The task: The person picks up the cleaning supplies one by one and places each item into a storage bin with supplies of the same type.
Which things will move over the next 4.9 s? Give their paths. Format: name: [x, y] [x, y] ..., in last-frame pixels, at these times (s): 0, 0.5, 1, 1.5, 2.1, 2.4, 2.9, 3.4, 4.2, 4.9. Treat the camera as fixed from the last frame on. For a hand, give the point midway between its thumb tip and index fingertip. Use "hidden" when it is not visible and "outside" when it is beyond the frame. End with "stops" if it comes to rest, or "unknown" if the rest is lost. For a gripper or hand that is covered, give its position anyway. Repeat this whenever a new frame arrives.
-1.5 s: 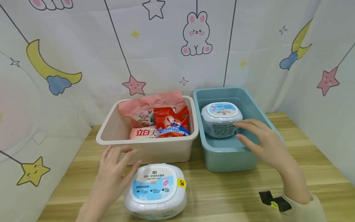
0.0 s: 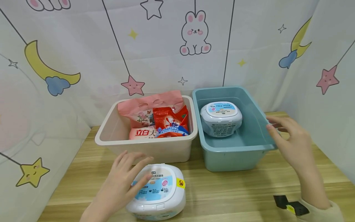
left hand: [151, 167] [155, 170] [161, 178] [163, 185] [163, 188] [163, 189] stops
right hand: [262, 122] [265, 125] [268, 125] [267, 126] [269, 129] [270, 130] [272, 131] stops

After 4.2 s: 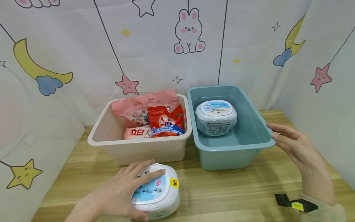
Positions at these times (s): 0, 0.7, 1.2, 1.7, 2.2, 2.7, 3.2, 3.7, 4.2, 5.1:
white laundry pod tub with blue label and yellow sticker: [150, 191] [151, 190] [150, 191] [150, 190] [151, 190] [153, 191] [156, 188] [159, 184] [163, 185] [170, 184]
left hand: [155, 191] [156, 191] [156, 191] [157, 190] [157, 191] [159, 191] [163, 188] [164, 185] [168, 186] [174, 185]

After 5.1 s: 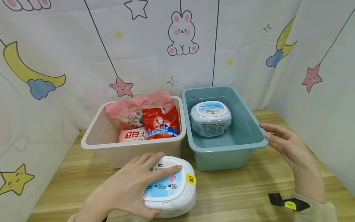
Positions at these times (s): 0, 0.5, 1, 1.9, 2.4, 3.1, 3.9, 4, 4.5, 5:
white laundry pod tub with blue label and yellow sticker: [164, 186] [168, 183] [172, 182] [179, 178] [184, 177] [191, 171] [203, 164] [204, 164] [214, 161] [223, 157]

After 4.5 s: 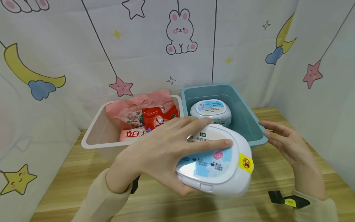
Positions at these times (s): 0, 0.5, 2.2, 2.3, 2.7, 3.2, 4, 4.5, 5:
white laundry pod tub with blue label and yellow sticker: [211, 160] [221, 156] [230, 119] [229, 117] [227, 115] [227, 115] [225, 118] [222, 121] [222, 124]
left hand: [209, 167] [217, 162] [228, 122] [228, 120] [228, 115] [230, 114] [230, 119] [229, 120] [230, 123]

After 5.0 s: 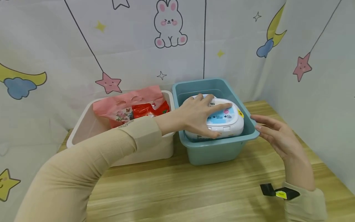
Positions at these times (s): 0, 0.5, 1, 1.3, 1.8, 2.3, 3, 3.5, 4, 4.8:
white laundry pod tub with blue label and yellow sticker: [214, 120] [217, 121] [215, 122] [214, 124] [212, 128] [212, 130] stops
left hand: [222, 118] [226, 118] [226, 120] [225, 121] [223, 126] [222, 129] [219, 127] [220, 129] [218, 128] [215, 126]

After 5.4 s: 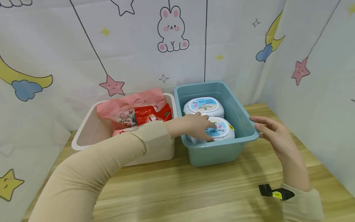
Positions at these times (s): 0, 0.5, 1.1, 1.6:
left hand: [211, 133] [207, 131] [203, 124] [194, 121]
right hand: [248, 121] [246, 117] [240, 117] [233, 116]

